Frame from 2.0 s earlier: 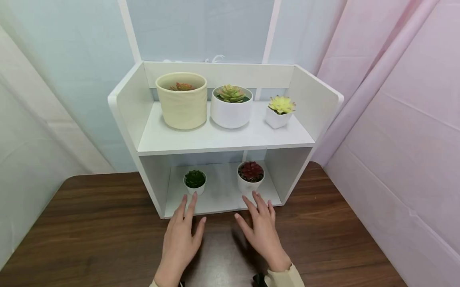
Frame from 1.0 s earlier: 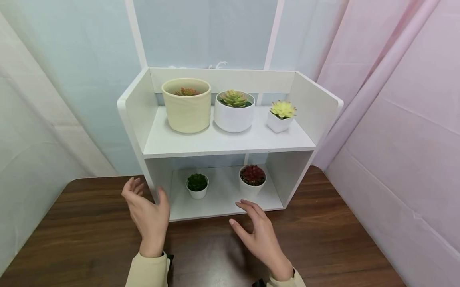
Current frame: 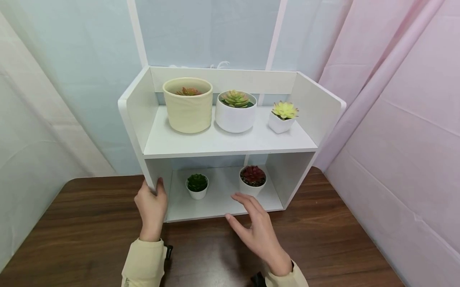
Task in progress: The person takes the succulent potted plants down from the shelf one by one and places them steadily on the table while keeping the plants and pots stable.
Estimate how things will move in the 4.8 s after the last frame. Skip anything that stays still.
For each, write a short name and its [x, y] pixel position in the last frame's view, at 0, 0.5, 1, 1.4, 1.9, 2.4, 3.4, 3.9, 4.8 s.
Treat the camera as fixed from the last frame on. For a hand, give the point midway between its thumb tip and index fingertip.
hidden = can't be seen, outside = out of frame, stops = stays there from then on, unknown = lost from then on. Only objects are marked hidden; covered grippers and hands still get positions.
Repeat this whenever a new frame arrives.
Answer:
right hand: [231, 208] [227, 199] [226, 195] [223, 188] [221, 175] [212, 168] [204, 142] [206, 132] [203, 119]

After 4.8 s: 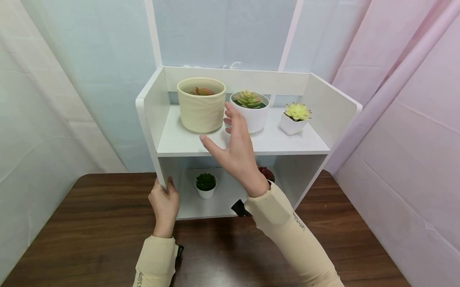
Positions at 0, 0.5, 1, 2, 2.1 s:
right hand: [217, 118] [215, 117] [214, 114] [211, 103] [211, 102]

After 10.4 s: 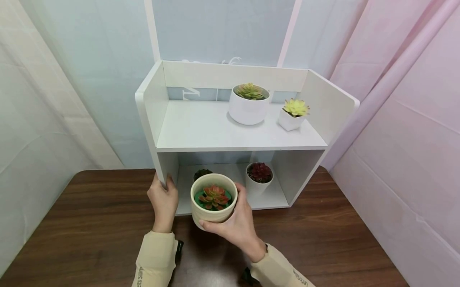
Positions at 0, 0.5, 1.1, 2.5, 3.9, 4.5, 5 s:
large cream pot with reddish succulent: [213, 201] [212, 208] [208, 217] [205, 222] stops
right hand: [217, 203] [215, 209] [212, 216] [210, 223] [212, 225] [215, 221] [219, 217]

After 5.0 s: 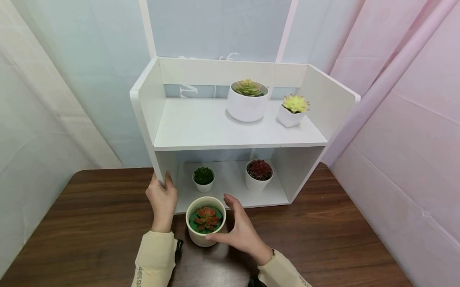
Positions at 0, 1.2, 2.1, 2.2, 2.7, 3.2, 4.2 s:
right hand: [219, 216] [234, 189] [248, 158] [250, 151] [259, 126] [258, 117] [258, 106]

